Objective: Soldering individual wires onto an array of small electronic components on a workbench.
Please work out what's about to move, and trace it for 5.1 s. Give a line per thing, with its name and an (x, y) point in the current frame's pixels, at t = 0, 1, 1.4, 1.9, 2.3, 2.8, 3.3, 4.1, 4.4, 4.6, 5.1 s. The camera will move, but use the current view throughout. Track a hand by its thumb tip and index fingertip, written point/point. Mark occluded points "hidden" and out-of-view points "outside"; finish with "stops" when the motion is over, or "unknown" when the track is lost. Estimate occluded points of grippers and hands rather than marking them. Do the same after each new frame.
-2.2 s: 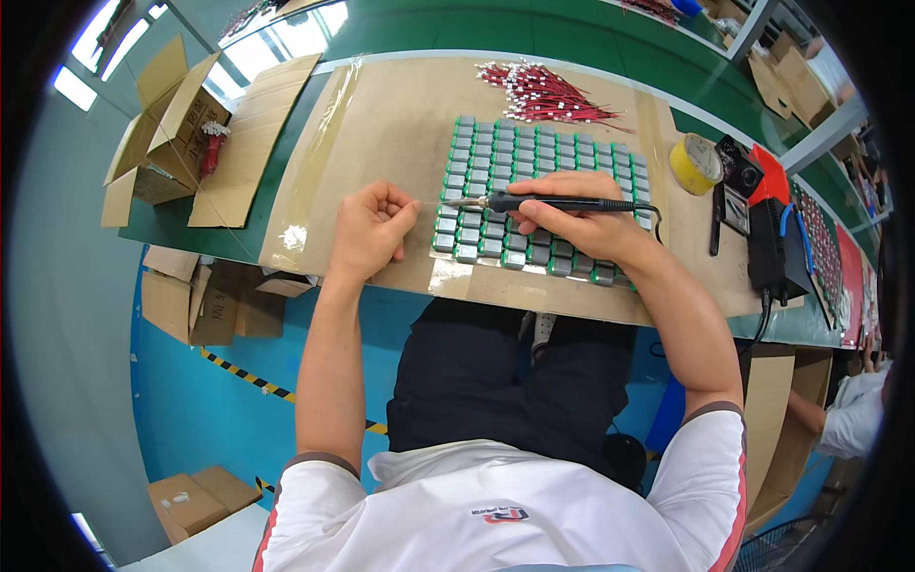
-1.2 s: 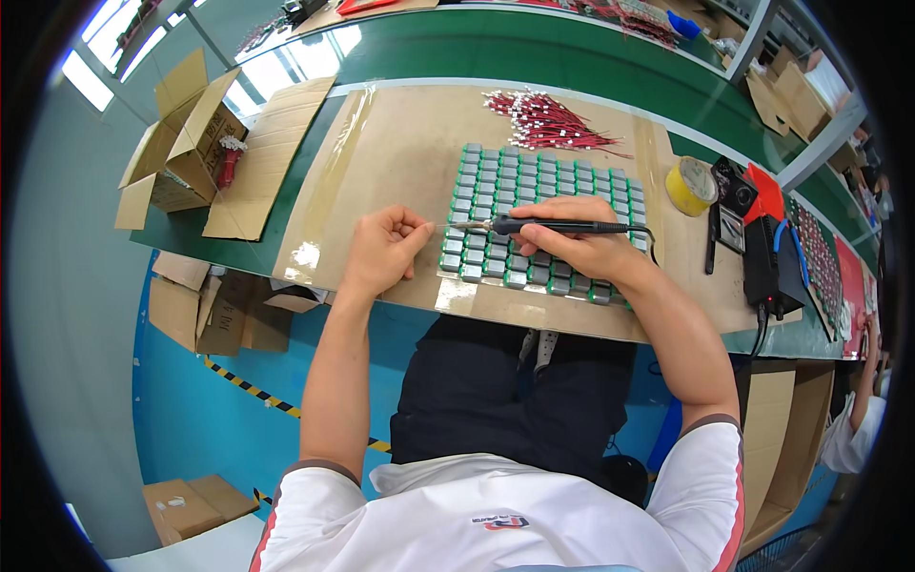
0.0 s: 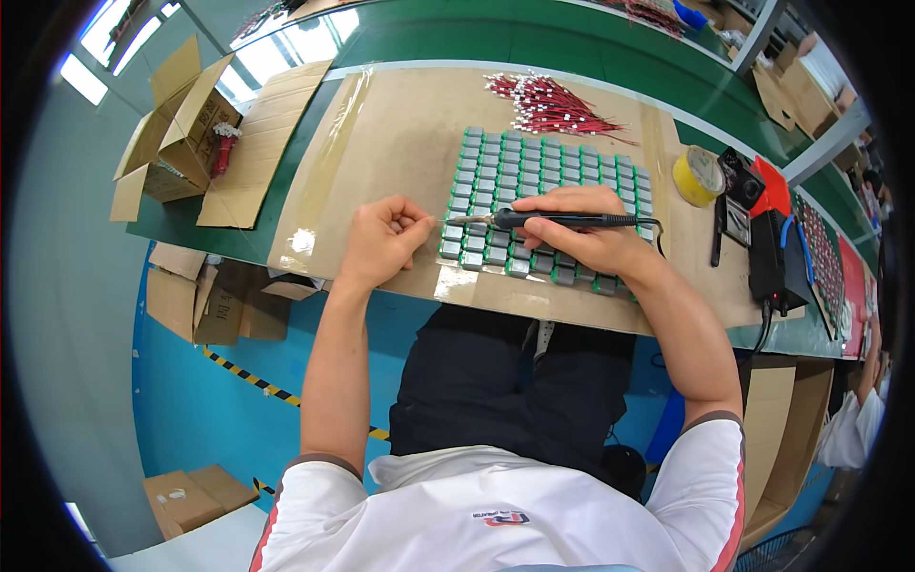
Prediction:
thin silver solder wire: (436, 219) (428, 208) (435, 212) (437, 211) (433, 213) (437, 219) (417, 213) (431, 224) stops
left hand: (430, 221)/(425, 227) (423, 210)/(418, 213) (429, 216)/(425, 221) (430, 215)/(426, 220) (427, 217)/(422, 221) (429, 221)/(425, 225) (410, 214)/(404, 219) (425, 227)/(421, 232) stops

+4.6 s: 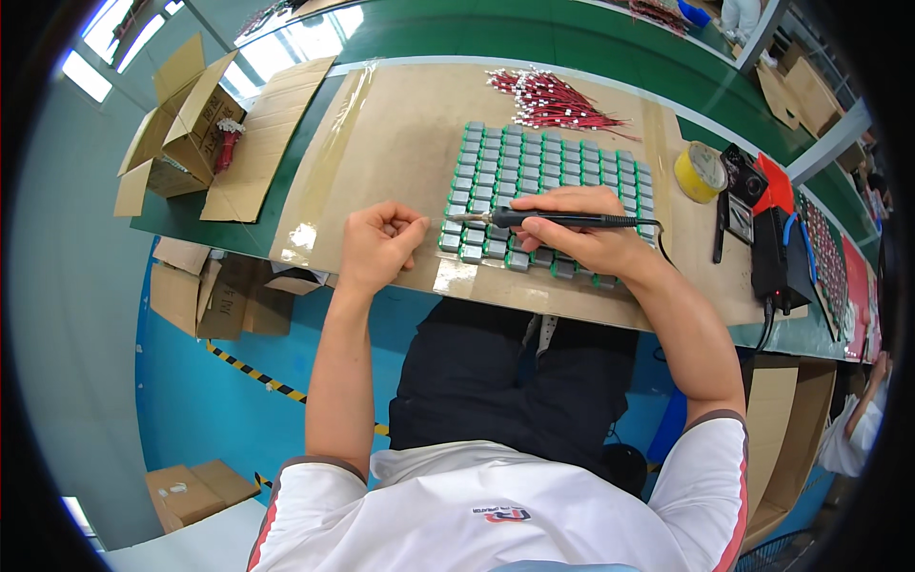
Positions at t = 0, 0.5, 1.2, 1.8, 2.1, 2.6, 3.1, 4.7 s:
black soldering iron: (552, 219) (552, 219) (552, 219) (551, 218) (552, 219) (552, 225) (549, 225) (531, 224)
thin silver solder wire: (432, 219) (434, 220) (438, 220) (433, 212) (410, 206) (434, 227) (436, 229) hidden
left hand: (425, 222)/(422, 227) (426, 222)/(423, 226) (430, 222)/(428, 226) (427, 216)/(422, 217) (407, 208)/(400, 210) (426, 228)/(424, 233) (428, 229)/(426, 234) (378, 215)/(377, 208)
right hand: (532, 229)/(515, 207) (532, 229)/(515, 208) (532, 230)/(515, 208) (530, 229)/(515, 207) (534, 229)/(517, 207) (533, 235)/(516, 212) (532, 235)/(515, 214) (510, 245)/(496, 222)

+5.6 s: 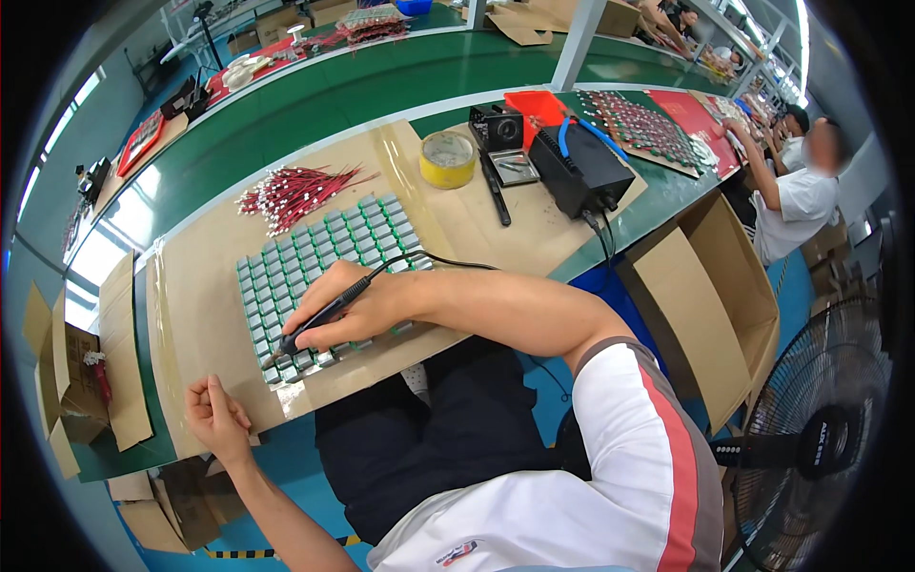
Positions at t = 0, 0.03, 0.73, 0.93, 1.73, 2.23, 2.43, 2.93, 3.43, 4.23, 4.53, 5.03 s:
thin silver solder wire: hidden hidden (244, 366) (247, 375) (251, 375) (254, 377) (254, 375) (257, 374) (253, 377) (264, 378) stops
left hand: (211, 377)/(217, 386) (211, 376)/(216, 385) (239, 372)/(239, 375) (244, 380)/(244, 384) (245, 382)/(245, 387) (248, 381)/(248, 387) (248, 381)/(248, 387) (251, 379)/(251, 385) (249, 381)/(248, 389) (258, 383)/(256, 391) (258, 383)/(257, 390) (257, 378)/(257, 384)
right hand: (309, 347)/(291, 336) (309, 346)/(292, 335) (320, 328)/(299, 319) (316, 326)/(295, 320) (316, 337)/(296, 328) (316, 338)/(297, 330) (315, 338)/(296, 330) (316, 338)/(297, 330) (320, 332)/(299, 327) (319, 342)/(299, 337) stops

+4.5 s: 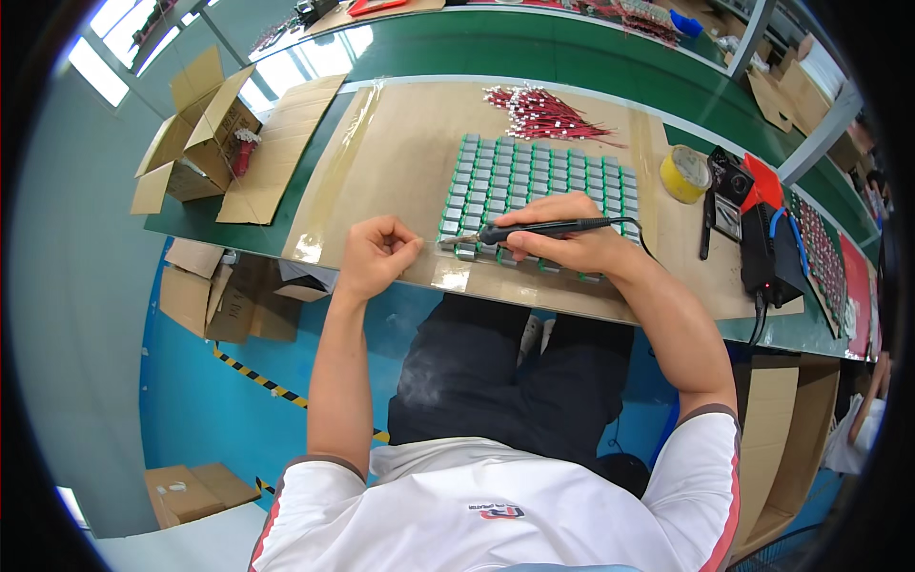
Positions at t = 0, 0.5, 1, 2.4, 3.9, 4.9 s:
black soldering iron: (533, 230) (530, 223) (541, 200) (571, 179) (580, 134) (576, 144)
thin silver solder wire: (426, 240) (427, 236) (409, 213) hidden (397, 202) (413, 212)
left hand: (418, 242)/(411, 247) (420, 238)/(415, 243) (404, 214)/(396, 222) (482, 160)/(475, 164) (436, 132)/(435, 139) (455, 141)/(451, 144)
right hand: (516, 241)/(501, 226) (514, 237)/(498, 223) (519, 208)/(502, 188) (542, 189)/(537, 165) (563, 123)/(550, 121) (571, 138)/(557, 130)

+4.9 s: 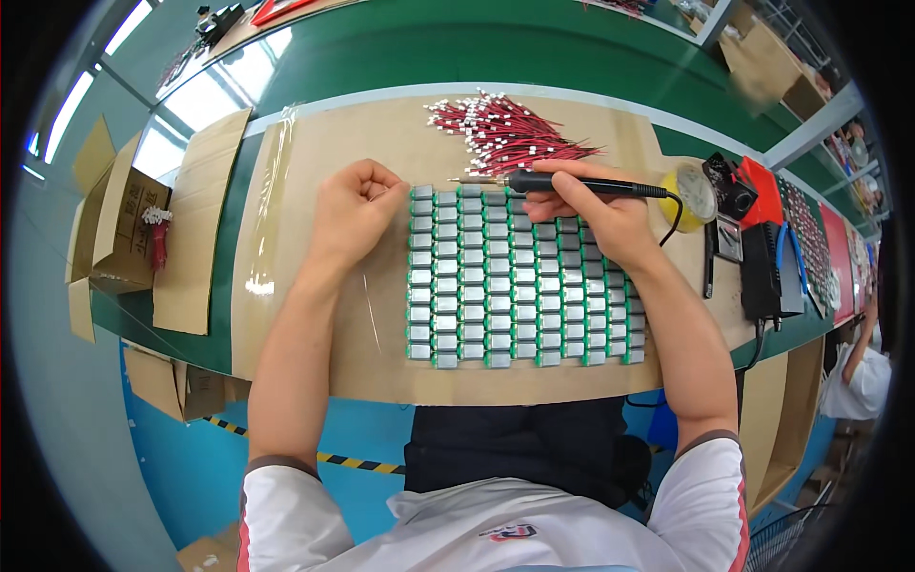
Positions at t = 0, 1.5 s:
black soldering iron: (565, 183) (546, 193)
right hand: (560, 177)/(536, 163) (533, 201)/(516, 178)

